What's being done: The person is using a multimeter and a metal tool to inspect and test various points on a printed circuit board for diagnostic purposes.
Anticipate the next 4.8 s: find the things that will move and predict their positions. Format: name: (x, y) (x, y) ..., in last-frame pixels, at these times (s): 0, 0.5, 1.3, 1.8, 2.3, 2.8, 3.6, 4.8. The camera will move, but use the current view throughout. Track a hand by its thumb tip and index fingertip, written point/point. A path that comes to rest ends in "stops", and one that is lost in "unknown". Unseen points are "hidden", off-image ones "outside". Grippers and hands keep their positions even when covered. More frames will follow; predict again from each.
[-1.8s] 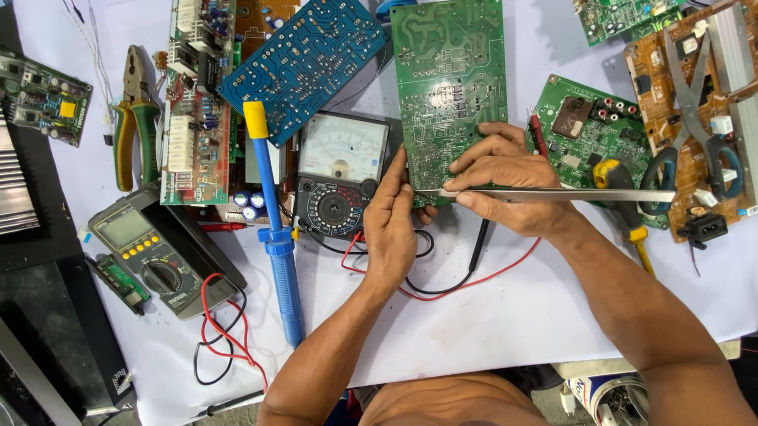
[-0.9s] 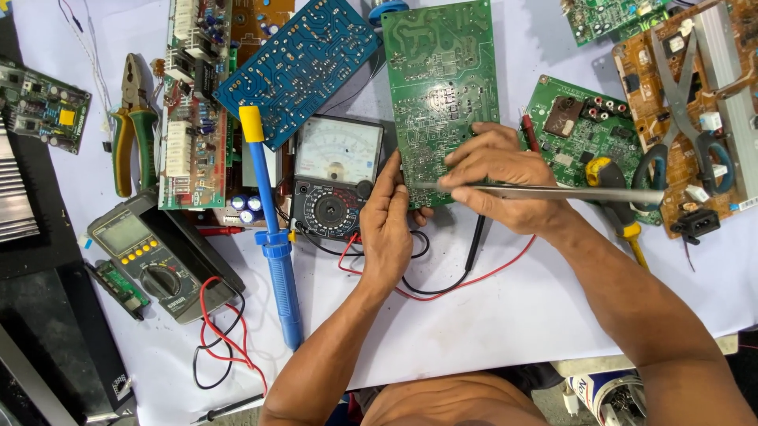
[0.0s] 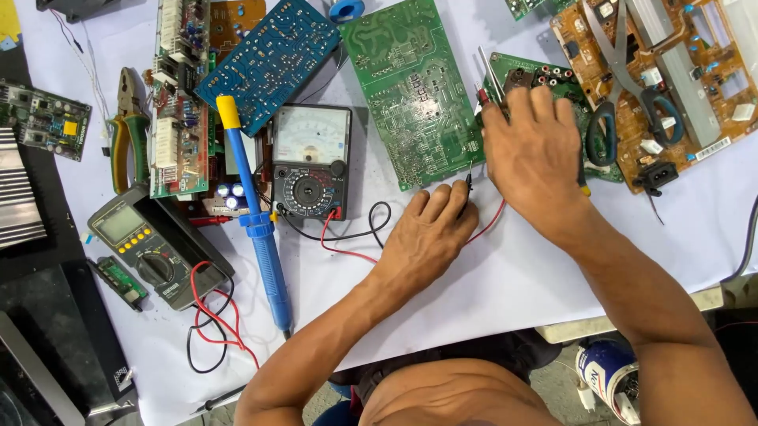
long metal tweezers: (497, 95) (507, 112) (488, 78) stops
red multimeter probe: (484, 101) (484, 101) (504, 126) (427, 130) (441, 142) (448, 174) (434, 181) (442, 170)
black multimeter probe: (467, 192) (364, 189) (382, 199) (359, 200) (351, 190) (363, 192) stops
left hand: (456, 216)/(470, 210) (367, 194)/(373, 171) (396, 200)/(402, 185) (368, 201)/(366, 178) (359, 187)/(363, 178) (383, 183)/(376, 170) stops
right hand: (487, 124)/(494, 114) (510, 155)/(501, 127) (516, 149)/(527, 144) (451, 144)/(416, 125) (423, 135)/(431, 141) (413, 156)/(415, 160) (407, 172)/(406, 167) (405, 163)/(406, 157)

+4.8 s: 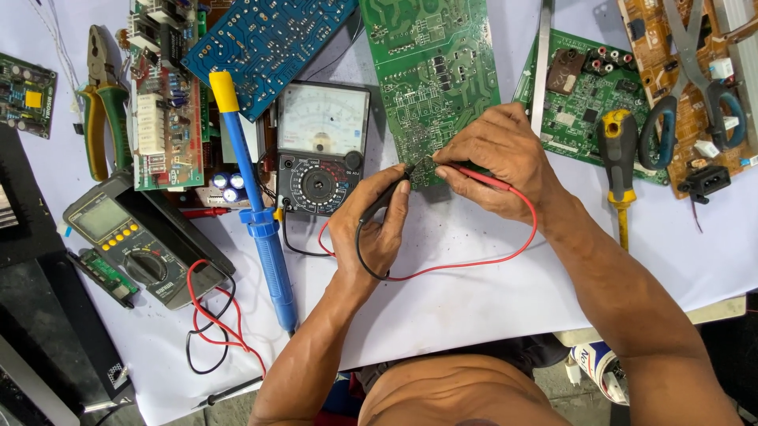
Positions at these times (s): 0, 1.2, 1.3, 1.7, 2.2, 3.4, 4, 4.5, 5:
red multimeter probe: (477, 176) (466, 173) (467, 167) (459, 171) (463, 165) (454, 165) (454, 171) (458, 160) (458, 173)
black multimeter probe: (384, 195) (376, 190) (378, 189) (386, 185) (385, 184) (385, 180) (389, 181) (374, 191) (374, 192)
left hand: (407, 185)/(404, 173) (395, 176)/(390, 164) (397, 174)/(392, 161) (403, 169)/(400, 156) (402, 167)/(397, 154) (403, 166)/(400, 153) (405, 164)/(402, 148) (393, 175)/(390, 160) (395, 180)/(395, 167)
right hand: (435, 166)/(437, 159) (432, 163)/(431, 152) (434, 157)/(434, 146) (428, 157)/(428, 148) (432, 151)/(430, 140) (433, 158)/(433, 141) (427, 160)/(422, 145) (433, 150)/(431, 135) (433, 168)/(428, 158)

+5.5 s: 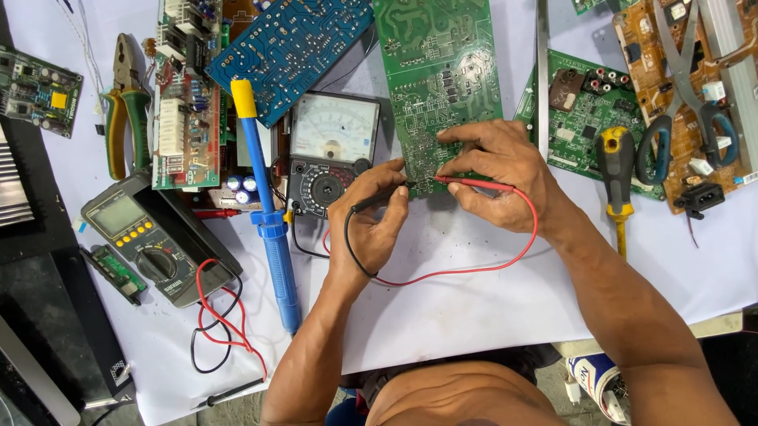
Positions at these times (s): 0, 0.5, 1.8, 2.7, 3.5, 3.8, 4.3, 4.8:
red multimeter probe: (477, 183) (477, 182) (477, 179) (470, 179) (458, 175) (460, 175) (462, 166) (446, 183)
black multimeter probe: (378, 198) (376, 197) (382, 195) (379, 193) (378, 188) (375, 184) stops
left hand: (402, 188)/(402, 181) (403, 188)/(403, 179) (405, 183)/(405, 172) (401, 182)/(399, 167) (398, 176)/(396, 159) (391, 172)/(389, 155) (394, 172)/(392, 155) (386, 171)/(386, 159)
right hand: (447, 183)/(443, 175) (450, 182)/(445, 172) (448, 177)/(444, 166) (443, 176)/(440, 167) (435, 169)/(431, 155) (435, 169)/(430, 153) (441, 161)/(437, 143) (420, 172)/(418, 154)

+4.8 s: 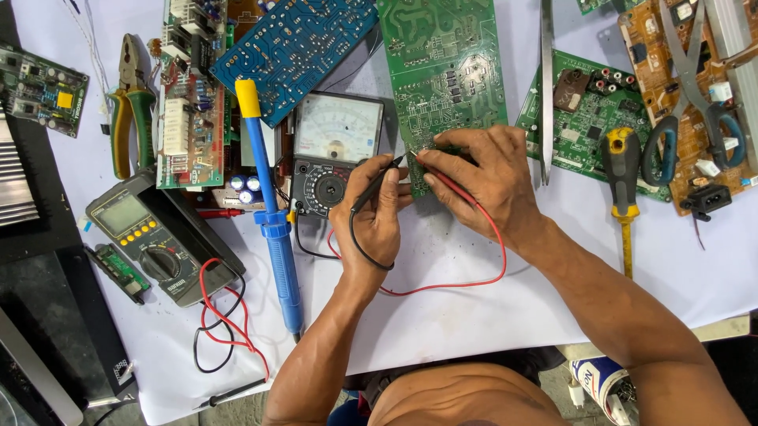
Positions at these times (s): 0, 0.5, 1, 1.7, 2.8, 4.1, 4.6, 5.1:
red multimeter probe: (450, 185) (453, 188) (456, 191) (454, 195) (462, 203) (458, 199) (462, 210) (350, 216)
black multimeter probe: (375, 183) (371, 187) (368, 193) (367, 200) (367, 203) (361, 197) (407, 241) (362, 235)
left hand: (390, 172)/(390, 160) (387, 173)/(388, 162) (386, 178)/(391, 168) (388, 183)/(394, 180) (390, 188)/(396, 184) (386, 184)/(393, 181) (413, 207)/(427, 172) (381, 197)/(396, 187)
right hand: (425, 174)/(422, 156) (426, 177)/(421, 164) (427, 180)/(422, 167) (428, 187)/(425, 176) (431, 195)/(426, 189) (428, 192)/(425, 184) (431, 209)/(434, 191) (527, 131)/(553, 105)

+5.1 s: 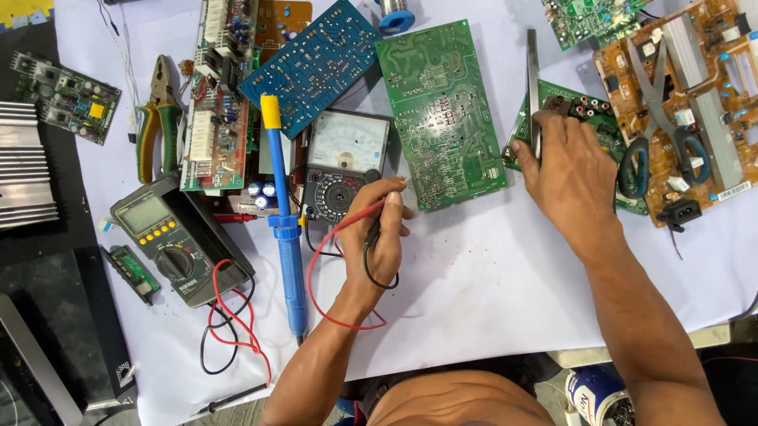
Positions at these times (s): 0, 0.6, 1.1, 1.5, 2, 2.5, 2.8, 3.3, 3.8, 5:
long metal tweezers: (534, 109) (447, 121) (531, 154) (531, 203) (533, 195) (523, 201) (532, 203) (518, 212) (519, 205) (558, 196)
red multimeter probe: (364, 213) (416, 240) (403, 231) (424, 206) (437, 211) (447, 217) stops
black multimeter probe: (374, 231) (409, 248) (407, 248) (423, 231) (433, 237) (438, 243) stops
left hand: (392, 196)/(406, 189) (417, 211)/(413, 180) (423, 206)/(427, 189) (422, 189)/(411, 180) (420, 193)/(406, 176) (436, 201)/(410, 167) (438, 203)/(410, 166) (434, 200)/(408, 169) (431, 203)/(404, 177) (433, 201)/(407, 176)
right hand: (520, 146)/(542, 123) (455, 208)/(442, 173) (451, 210)/(452, 195) (463, 184)/(465, 170) (470, 179)/(467, 171) (468, 184)/(462, 177) (465, 189)/(461, 186) (459, 198)/(453, 192) (455, 196)/(450, 189) (479, 188)/(478, 183)

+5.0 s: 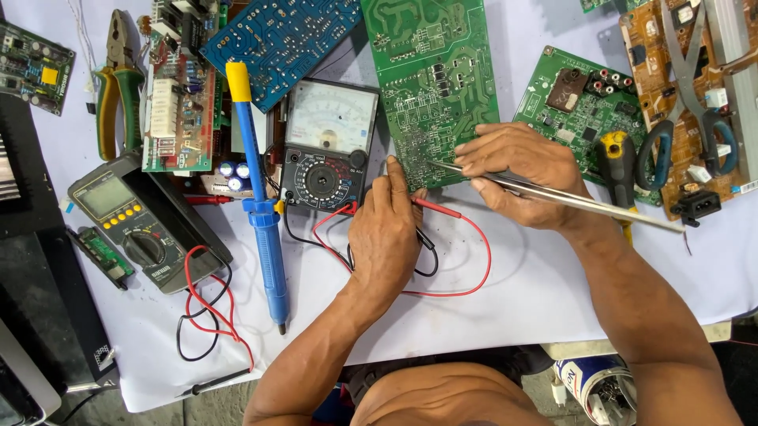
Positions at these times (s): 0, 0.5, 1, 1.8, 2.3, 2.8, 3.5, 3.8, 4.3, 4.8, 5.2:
long metal tweezers: (557, 196) (557, 195) (544, 201) (517, 201) (546, 198) (520, 198) (519, 207) (516, 201) (504, 199) (537, 201) (538, 196)
right hand: (468, 181)/(468, 175) (465, 185)/(465, 181) (463, 187)/(457, 181) (446, 187)/(440, 174) (456, 196)/(452, 191) (448, 187)/(442, 177) (444, 185)/(440, 172) (446, 182)/(440, 161) (443, 184)/(433, 165) (455, 192)/(446, 187) (457, 186)/(451, 180)

